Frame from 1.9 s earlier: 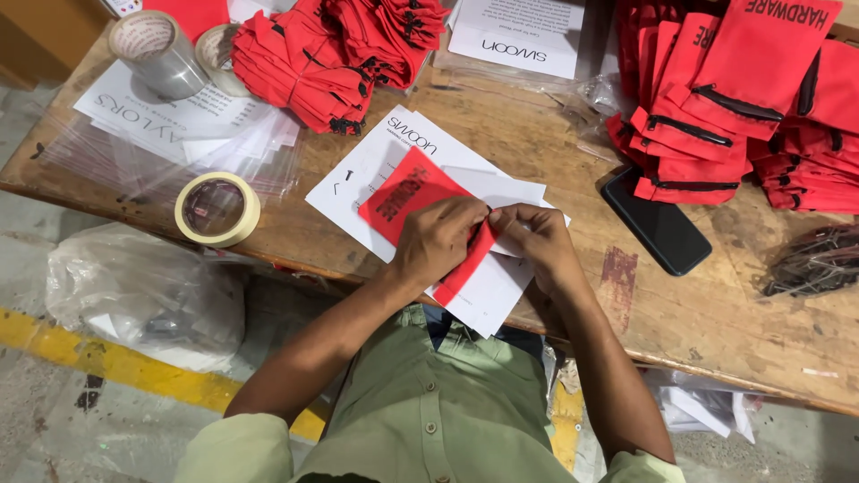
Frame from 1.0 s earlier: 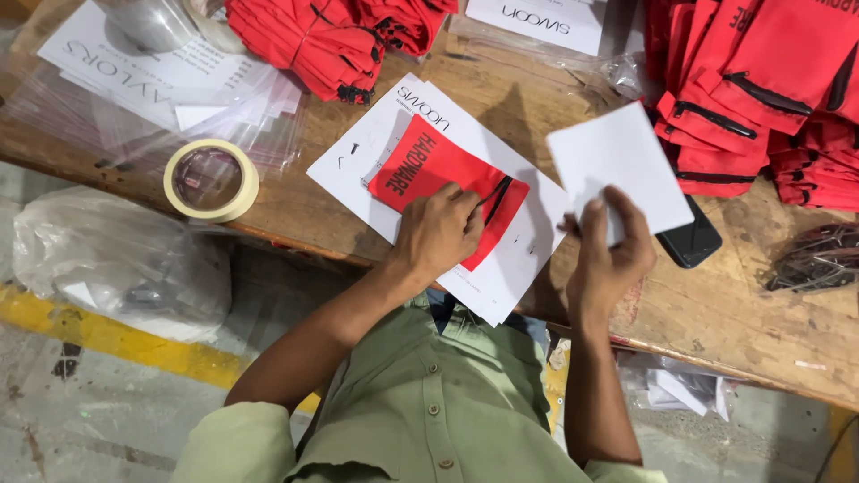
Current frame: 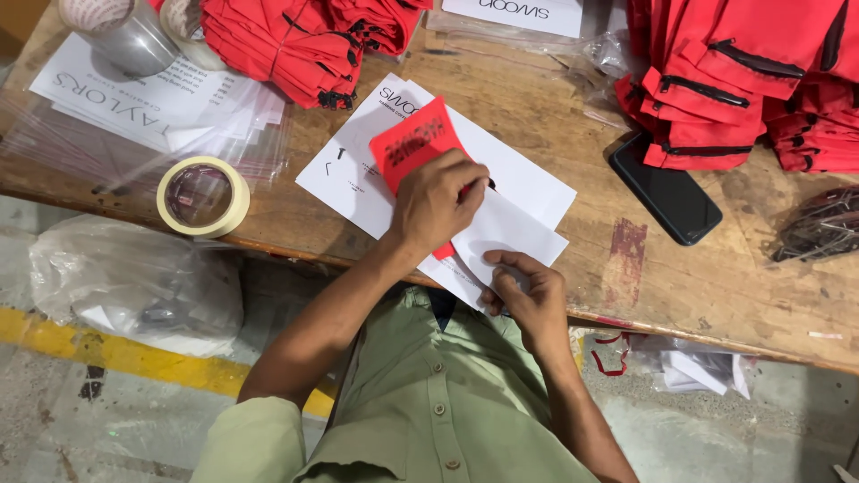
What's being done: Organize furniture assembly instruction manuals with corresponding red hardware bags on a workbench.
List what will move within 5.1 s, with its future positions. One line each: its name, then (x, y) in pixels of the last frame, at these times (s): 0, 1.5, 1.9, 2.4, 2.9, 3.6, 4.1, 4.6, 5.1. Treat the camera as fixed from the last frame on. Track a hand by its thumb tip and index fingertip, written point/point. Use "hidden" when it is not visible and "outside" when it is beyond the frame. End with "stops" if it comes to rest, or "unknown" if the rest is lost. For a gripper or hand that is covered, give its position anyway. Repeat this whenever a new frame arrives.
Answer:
red HARDWARE zip pouch: (419, 158) (434, 165) (422, 168) (456, 159) (458, 185) (452, 186) outside (855, 58) (813, 46)
Swoon coffee table assembly sheet: (362, 168) (362, 168) (362, 168) (362, 168) (362, 168) (362, 168) (362, 168) (362, 168) (420, 199)
left hand: (482, 182)/(483, 179) (466, 222)/(470, 202) (480, 207)/(480, 187) (470, 224)/(483, 203) (483, 232)/(490, 208) (479, 250)/(493, 229) (479, 262)/(491, 245) (488, 263)/(500, 242) (469, 331)/(482, 276)
right hand: (498, 270)/(488, 258) (514, 244)/(540, 209) (509, 250)/(509, 235) (509, 245)/(509, 240) (496, 243)/(498, 238) (527, 216)/(530, 176) outside (738, 100)/(755, 76) (537, 224)/(550, 191)

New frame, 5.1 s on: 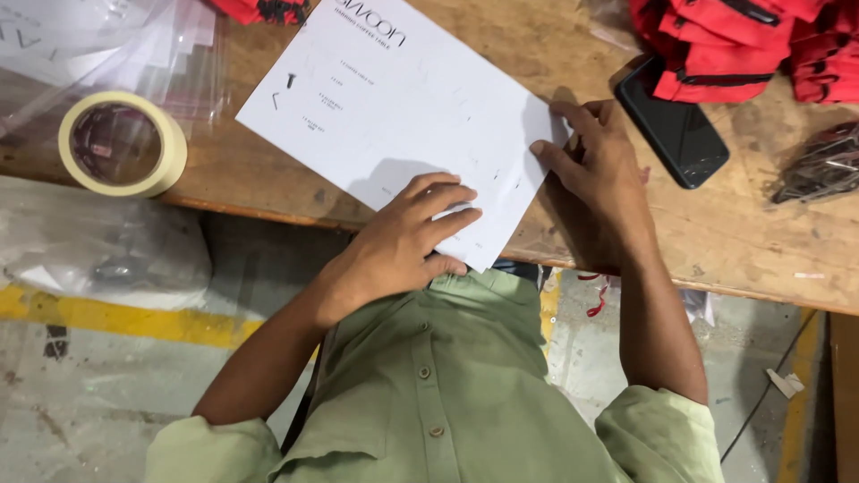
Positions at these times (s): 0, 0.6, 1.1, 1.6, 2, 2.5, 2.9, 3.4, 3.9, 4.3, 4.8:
Swoon coffee table assembly sheet: (403, 127) (400, 130) (395, 118) (395, 117) (390, 115) (394, 116) (398, 119) (405, 127) (375, 97) (474, 108) (472, 149)
Swoon printed text leaflet: hidden hidden hidden outside outside outside outside outside (556, 180) (570, 223) hidden
left hand: (460, 276)/(476, 215) (426, 179)/(416, 170) (416, 189)/(436, 182) (416, 196)/(435, 186) (417, 196)/(436, 186) (418, 196)/(435, 185) (420, 197)/(438, 188) (437, 197)/(443, 174) (308, 137)/(291, 106) (507, 242)/(503, 243) (526, 272)/(527, 269)
right hand: (537, 151)/(555, 110) (603, 157)/(625, 118) (554, 74)/(582, 2) outside outside outside outside outside (613, 250)/(606, 226) (587, 238)/(577, 208) (623, 195)/(651, 164)

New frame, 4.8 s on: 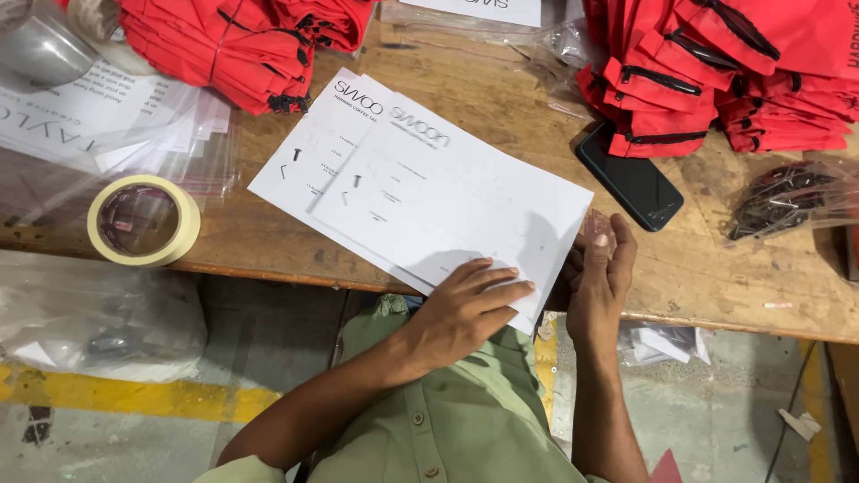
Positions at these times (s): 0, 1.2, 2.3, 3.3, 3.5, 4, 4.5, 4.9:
Swoon coffee table assembly sheet: (454, 208) (441, 197) (441, 203) (432, 191) (431, 185) (429, 185) (450, 172) (417, 183)
left hand: (510, 316)/(511, 313) (355, 144)/(374, 98) (367, 132)/(368, 112) (349, 115)/(351, 96) (345, 114)/(347, 91) (341, 108)/(345, 94) (359, 107)/(369, 82) (350, 112)/(363, 88)
right hand: (591, 244)/(614, 216) (546, 176)/(561, 141) (536, 184)/(560, 149) (506, 298)/(568, 210) (507, 284)/(568, 209) (520, 274)/(575, 201) (515, 190)/(517, 165) (444, 256)/(405, 205)

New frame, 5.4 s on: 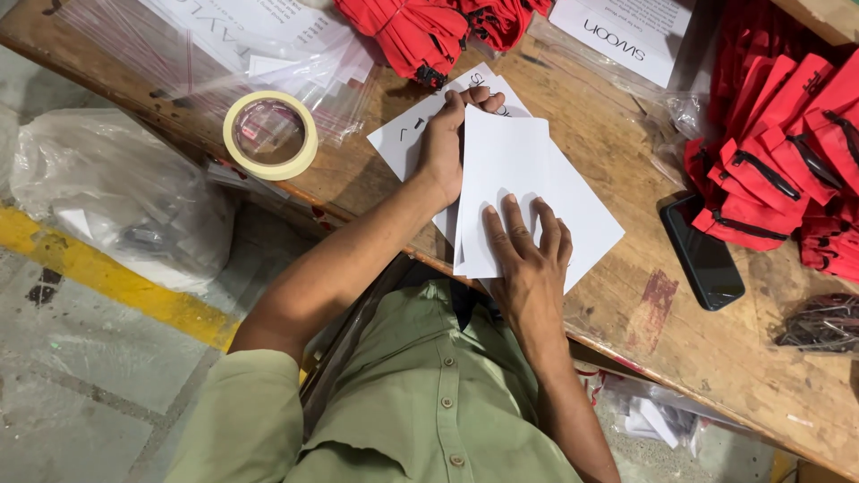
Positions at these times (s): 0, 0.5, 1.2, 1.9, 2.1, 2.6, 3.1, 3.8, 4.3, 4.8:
Swoon coffee table assembly sheet: (505, 190) (505, 193) (505, 197) (515, 200) (515, 199) (512, 198) (515, 199) (519, 197) (511, 198) (521, 196)
left hand: (453, 90)/(482, 96) (470, 93)/(485, 108) (477, 99)/(483, 115) (494, 115)/(497, 102) (494, 114)/(497, 102) (492, 121)/(500, 100) (488, 130)/(500, 99) (475, 139)/(496, 99) (474, 146)/(495, 103) (470, 140)/(493, 99)
right hand: (479, 276)/(489, 210) (476, 275)/(486, 211) (440, 280)/(482, 214) (538, 221)/(562, 187) (535, 211)/(556, 176) (516, 214)/(546, 175) (512, 213)/(546, 178) (515, 203)/(543, 162) (528, 164)/(545, 127) (545, 279)/(573, 242)

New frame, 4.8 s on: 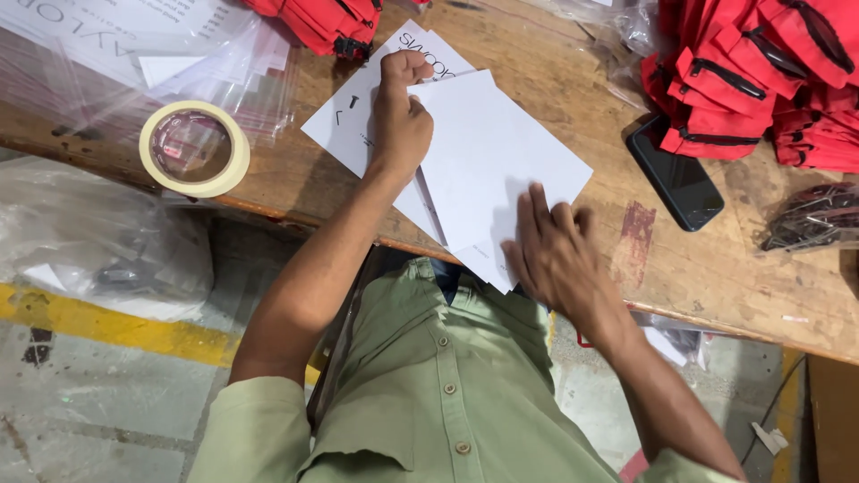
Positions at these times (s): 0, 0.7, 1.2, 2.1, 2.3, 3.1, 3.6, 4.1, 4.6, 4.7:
Swoon coffee table assembly sheet: (470, 158) (518, 96) (468, 127) (461, 121) (474, 119) (459, 111) (428, 109) (421, 108) (429, 114) (439, 122)
left hand: (407, 110)/(420, 60) (496, 171)/(509, 123) (464, 235)/(457, 199) (487, 225)/(475, 187) (501, 200)/(479, 186) (510, 159)/(469, 156) (473, 142)/(460, 110) (482, 181)/(466, 149) (442, 160)/(448, 113) (434, 159)/(446, 115)
right hand: (508, 239)/(530, 195) (527, 140)/(522, 144) (511, 179)/(483, 141) (506, 179)/(482, 143) (543, 170)/(571, 97) (523, 181)/(519, 154) (499, 135)/(499, 121) (462, 79)/(477, 69) (476, 80)/(480, 85) (492, 67)/(488, 64)

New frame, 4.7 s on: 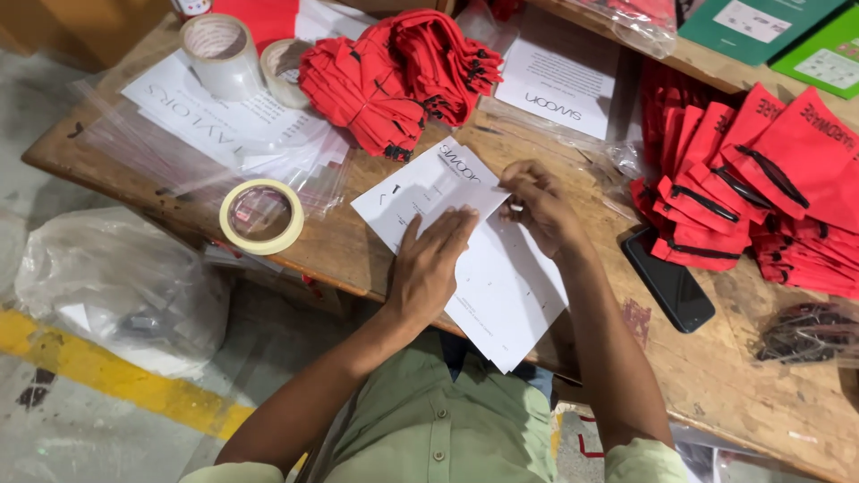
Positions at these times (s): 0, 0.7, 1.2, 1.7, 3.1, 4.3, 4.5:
Swoon coffee table assembly sheet: (463, 215) (448, 224) hidden hidden (518, 246) (604, 231) (604, 231)
red HARDWARE zip pouch: (258, 19) (258, 19) outside outside (520, 188) (535, 209) (527, 216)
left hand: (456, 243)/(469, 209) (426, 224)/(417, 205) (440, 232)/(439, 210) (444, 229)/(440, 213) (480, 212)/(474, 198) (589, 261)/(600, 241) (582, 252)/(584, 246)
right hand: (507, 178)/(505, 176) (469, 14)/outside outside outside (597, 209)/(608, 171) (570, 270)/(559, 268) (575, 263)/(560, 263)

